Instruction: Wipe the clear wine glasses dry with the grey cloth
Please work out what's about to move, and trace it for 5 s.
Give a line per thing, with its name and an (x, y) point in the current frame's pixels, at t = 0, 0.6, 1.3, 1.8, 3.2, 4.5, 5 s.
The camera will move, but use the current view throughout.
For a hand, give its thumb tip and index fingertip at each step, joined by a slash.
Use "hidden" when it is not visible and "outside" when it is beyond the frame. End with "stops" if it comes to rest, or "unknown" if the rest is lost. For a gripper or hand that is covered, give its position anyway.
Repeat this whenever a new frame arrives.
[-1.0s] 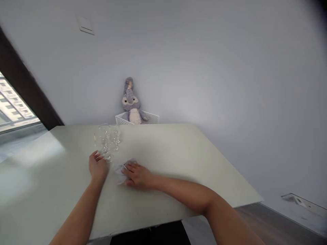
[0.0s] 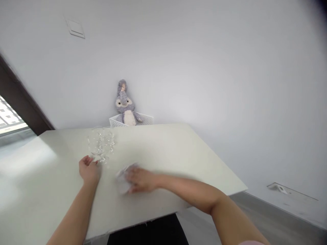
grey cloth: (125, 178) (211, 161) (148, 187) (157, 182) (161, 188) (150, 158) (149, 159)
clear wine glass: (100, 148) (100, 148) (100, 148) (100, 148) (101, 148) (143, 149) (143, 149)
left hand: (95, 163)/(89, 157) (94, 161)/(88, 159) (115, 169)/(114, 163) (141, 190)/(141, 189) (86, 157)/(98, 155) (148, 153)/(147, 144) (146, 152)/(146, 145)
right hand: (133, 183)/(131, 175) (211, 166)/(213, 161) (154, 197)/(149, 187) (170, 179)/(163, 173) (164, 169)/(163, 165) (147, 156)/(145, 153) (148, 156)/(145, 154)

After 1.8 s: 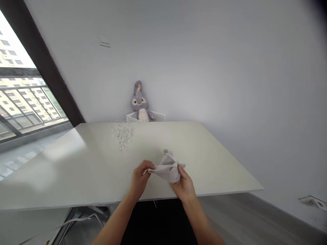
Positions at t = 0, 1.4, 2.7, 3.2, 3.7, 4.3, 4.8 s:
grey cloth: (167, 168) (170, 175) (161, 148) (161, 150) (158, 152) (158, 152) (158, 149)
clear wine glass: (122, 139) (121, 136) (155, 139) (156, 139) (156, 140) (154, 141) (155, 144)
left hand: (153, 170)/(153, 169) (110, 142)/(118, 142) (160, 143)/(159, 136) (158, 142)/(158, 136) (159, 144)/(160, 136) (157, 141)/(159, 138) (155, 139)/(158, 139)
right hand: (179, 165)/(172, 160) (174, 157)/(173, 154) (159, 146)/(157, 143) (160, 146)/(157, 144) (161, 145)/(158, 145) (158, 149)/(156, 148) (156, 152)/(156, 150)

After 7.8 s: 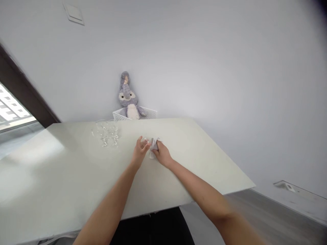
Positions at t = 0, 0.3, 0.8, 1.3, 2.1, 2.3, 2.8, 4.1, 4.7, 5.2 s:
grey cloth: (154, 146) (151, 177) (163, 143) (162, 145) (145, 167) (145, 167) (145, 167) (164, 167) (174, 151) (156, 148)
clear wine glass: (147, 143) (153, 149) (148, 146) (143, 147) (140, 141) (154, 137) (182, 129) stops
clear wine glass: (115, 136) (115, 136) (115, 136) (115, 136) (115, 136) (115, 136) (113, 136) (123, 141) (147, 145) (149, 143)
left hand: (148, 143)/(145, 138) (147, 146)/(158, 140) (152, 144)/(143, 141) (147, 147)/(137, 142) (149, 140)/(136, 133) (162, 142)/(151, 130) (110, 141)/(111, 140) (117, 139)/(119, 143) (144, 144)/(143, 140) (153, 143)/(151, 136)
right hand: (153, 149)/(153, 144) (158, 167)/(153, 168) (163, 151)/(161, 143) (163, 149)/(162, 148) (155, 153)/(157, 146) (157, 142)/(157, 141) (180, 131)/(179, 134) (175, 172)/(171, 163) (177, 140)/(175, 141) (155, 147)/(152, 146)

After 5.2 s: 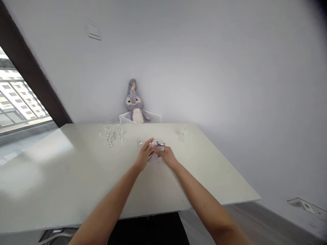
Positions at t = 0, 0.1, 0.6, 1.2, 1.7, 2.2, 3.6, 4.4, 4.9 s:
grey cloth: (157, 151) (155, 154) (159, 150) (154, 159) (155, 159) (154, 157) (158, 145) (153, 147) (153, 156)
clear wine glass: (151, 145) (151, 144) (156, 144) (150, 148) (151, 147) (149, 148) (160, 151) (151, 140) (146, 148)
left hand: (154, 146)/(153, 139) (155, 147)/(153, 137) (153, 148)/(153, 140) (153, 152)/(155, 144) (154, 152)/(155, 144) (151, 149)/(153, 143) (154, 156)/(155, 153) (152, 153)/(153, 151) (148, 146)/(149, 145)
right hand: (156, 149)/(154, 149) (160, 146)/(154, 147) (159, 150)/(157, 149) (156, 154)/(153, 153) (158, 152)/(153, 151) (152, 159)/(150, 154) (159, 145)/(158, 149) (154, 147)/(154, 144) (152, 158)/(150, 156)

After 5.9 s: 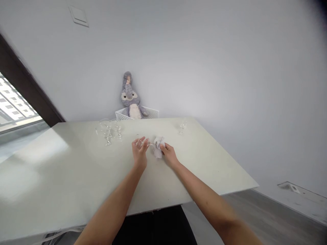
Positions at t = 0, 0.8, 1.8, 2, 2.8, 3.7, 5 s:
grey cloth: (158, 147) (158, 160) (155, 162) (155, 162) (150, 161) (148, 144) (153, 150)
clear wine glass: (144, 144) (147, 144) (186, 133) (185, 135) (186, 131) stops
clear wine glass: (119, 130) (119, 130) (119, 130) (119, 130) (120, 129) (141, 137) (149, 145)
left hand: (146, 141)/(141, 140) (153, 146)/(145, 136) (142, 142)/(138, 138) (137, 143)/(133, 140) (119, 128)/(117, 128) (144, 138)/(140, 134) (147, 142)/(149, 138)
right hand: (161, 144)/(159, 147) (156, 154)/(155, 157) (185, 137)/(185, 137) (185, 137)/(185, 137) (152, 164)/(152, 154) (149, 147)/(147, 138) (148, 155)/(148, 152)

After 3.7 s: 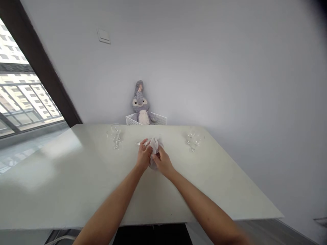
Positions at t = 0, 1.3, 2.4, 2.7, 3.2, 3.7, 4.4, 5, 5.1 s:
grey cloth: (154, 151) (158, 158) (162, 163) (159, 157) (166, 162) (176, 156) (162, 150) (161, 155) (160, 156)
clear wine glass: (148, 144) (155, 153) (157, 152) (155, 152) (162, 153) (161, 149) (161, 147) (156, 146) (153, 150)
left hand: (150, 145)/(147, 140) (153, 149)/(156, 145) (155, 151)/(157, 144) (153, 149)/(157, 146) (157, 157)/(157, 152) (155, 156)/(155, 156) (156, 154)/(155, 150) (157, 151)/(156, 145) (156, 150)/(154, 143)
right hand: (155, 155)/(154, 145) (153, 163)/(153, 160) (158, 155)/(157, 157) (154, 161)/(154, 160) (163, 160)/(162, 159) (175, 167)/(172, 155) (169, 142)/(162, 145) (159, 151)/(159, 150) (157, 157)/(158, 153)

